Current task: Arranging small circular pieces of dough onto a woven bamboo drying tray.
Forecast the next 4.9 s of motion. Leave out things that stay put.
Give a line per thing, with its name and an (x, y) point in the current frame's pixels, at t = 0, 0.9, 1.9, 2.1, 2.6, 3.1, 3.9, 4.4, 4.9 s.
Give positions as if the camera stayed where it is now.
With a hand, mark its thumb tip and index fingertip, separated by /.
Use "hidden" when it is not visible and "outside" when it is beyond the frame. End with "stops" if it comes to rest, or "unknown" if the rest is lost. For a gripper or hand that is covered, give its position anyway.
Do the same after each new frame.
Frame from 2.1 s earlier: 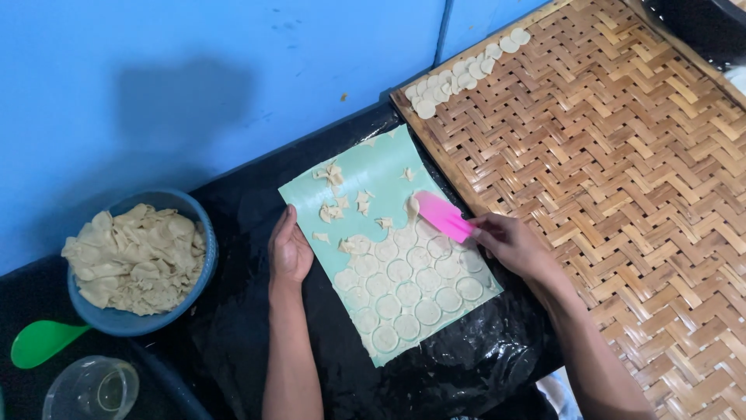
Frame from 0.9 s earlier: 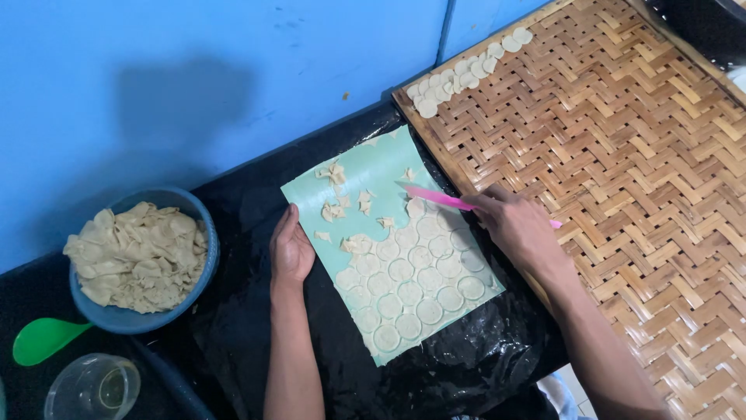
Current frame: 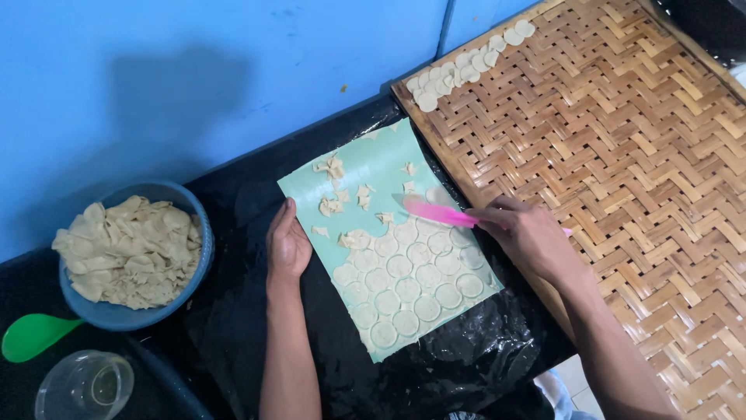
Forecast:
pink spatula: (442, 213) (443, 213) (440, 213) (438, 215) (431, 191) (449, 205) (454, 187) (447, 212) (453, 210)
small dough circle: (414, 203) (414, 203) (414, 203) (414, 203) (414, 203) (414, 203) (419, 176) (413, 208) (417, 207)
right hand: (484, 229)/(472, 216) (483, 228)/(473, 213) (478, 227)/(469, 214) (473, 227)/(464, 216) (467, 213)/(459, 196) (483, 219)/(481, 202) (490, 201)/(480, 198) (478, 216)/(479, 210) (485, 218)/(484, 208)

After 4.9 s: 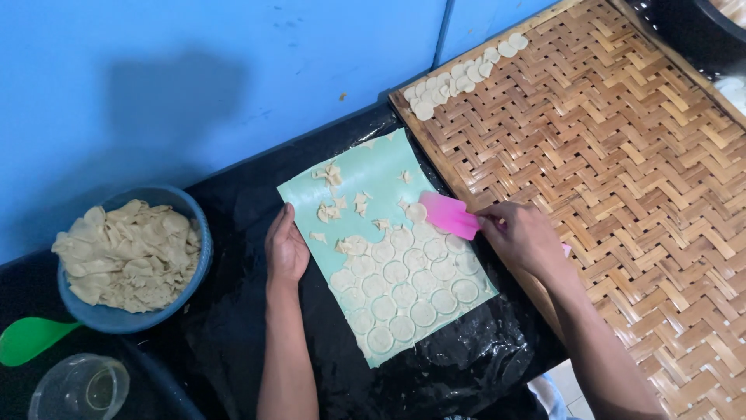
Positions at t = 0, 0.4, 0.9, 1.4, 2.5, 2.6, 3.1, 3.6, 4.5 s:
pink spatula: (450, 216) (444, 218) (444, 218) (436, 217) (511, 96) (508, 97) (525, 87) (561, 175) (545, 217)
mint green board with cut dough: (387, 247) (386, 249) (386, 249) (386, 249) (394, 257) (394, 258) (393, 253) (420, 230) (445, 228)
small dough circle: (416, 212) (412, 213) (419, 206) (406, 204) (509, 55) (508, 56) (530, 51) stops
left hand: (285, 205)/(302, 195) (378, 204)/(374, 184) (389, 199)/(386, 200) (353, 197)/(351, 194) (313, 243)/(324, 231) (315, 243)/(327, 231) (314, 239)/(327, 227) (343, 199)/(357, 186) (369, 199)/(388, 189)
right hand: (482, 224)/(480, 215) (474, 225)/(475, 215) (474, 224)/(473, 216) (468, 221)/(469, 216) (528, 116)/(530, 110) (526, 116)/(527, 110) (538, 110)/(541, 95) (577, 217)/(583, 198) (569, 249)/(565, 232)

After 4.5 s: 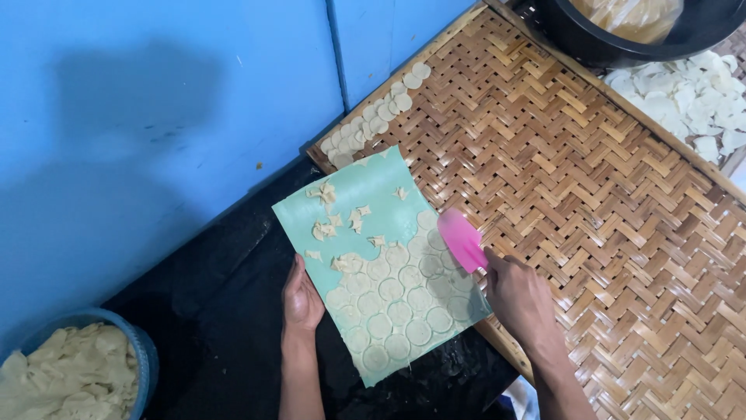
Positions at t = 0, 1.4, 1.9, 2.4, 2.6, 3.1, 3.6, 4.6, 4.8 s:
pink spatula: (463, 241) (455, 234) (453, 198) (433, 114) (430, 113) (434, 92) (479, 246) (472, 255) (470, 257)
small dough circle: (427, 220) (427, 219) (423, 177) (412, 95) stops
right hand: (489, 269)/(484, 251) (490, 257)/(480, 239) (484, 224)/(473, 210) (454, 132)/(456, 124) (450, 128)/(451, 120) (450, 121)/(453, 96) (508, 276)/(502, 253) (499, 280)/(495, 262) (497, 282)/(493, 263)

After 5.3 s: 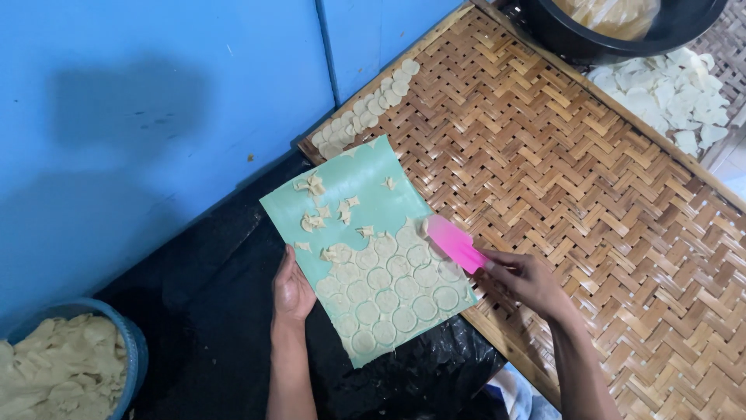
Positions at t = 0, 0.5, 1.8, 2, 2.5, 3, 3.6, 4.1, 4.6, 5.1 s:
pink spatula: (456, 244) (473, 240) (454, 202) (449, 137) (430, 92) (440, 78) (444, 235) (421, 205) (421, 206) (455, 242)
small dough circle: (427, 228) (428, 227) (430, 182) (428, 117) (410, 78) stops
right hand: (490, 268)/(484, 253) (502, 267)/(498, 246) (479, 228)/(477, 213) (469, 160)/(471, 144) (446, 109)/(447, 97) (459, 109)/(456, 86) (478, 264)/(467, 243) (457, 230)/(443, 209) (450, 228)/(442, 206) (484, 260)/(480, 243)

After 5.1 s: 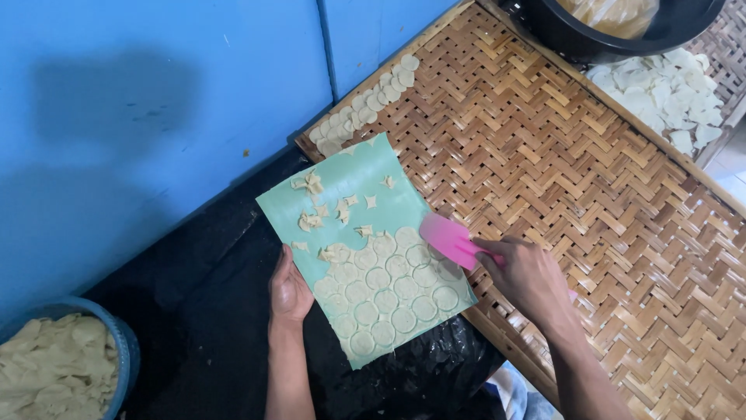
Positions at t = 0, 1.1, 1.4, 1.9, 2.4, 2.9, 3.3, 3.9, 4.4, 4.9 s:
pink spatula: (450, 241) (446, 230) (446, 245) (430, 243) (426, 229) (421, 231) (429, 241) (429, 226) (441, 141) (431, 87)
small dough circle: (407, 238) (407, 238) (407, 238) (401, 230) (395, 218) (396, 215) (396, 215) (396, 214) (416, 120) (410, 68)
right hand: (479, 259)/(475, 242) (475, 251)/(471, 235) (472, 262)/(468, 248) (459, 257)/(453, 249) (456, 245)/(452, 233) (456, 253)/(450, 236) (472, 259)/(452, 242) (457, 240)/(452, 225) (461, 162)/(460, 151) (446, 100)/(449, 93)

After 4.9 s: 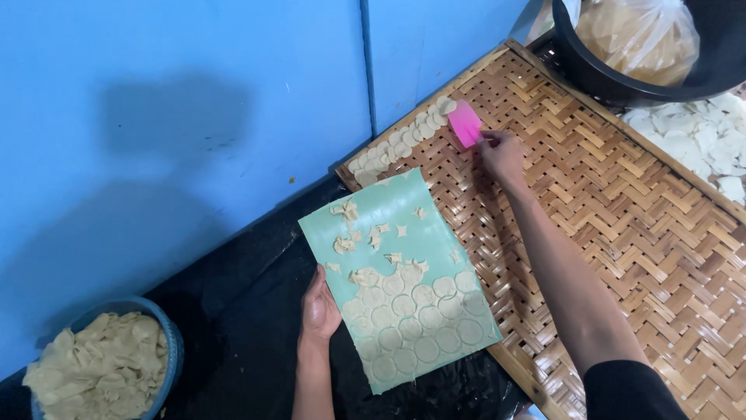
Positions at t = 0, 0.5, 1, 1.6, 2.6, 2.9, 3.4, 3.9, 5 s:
pink spatula: (466, 125) (479, 122) (454, 271) (443, 255) (442, 247) (444, 262) (442, 268) (448, 239) (446, 281)
right hand: (481, 138)/(484, 131) (490, 148)/(492, 126) (492, 301)/(482, 277) (483, 283)/(470, 263) (479, 274)/(468, 254) (482, 288)/(471, 268) (484, 291)/(467, 271) (475, 266)/(473, 247) (474, 294)/(471, 289)

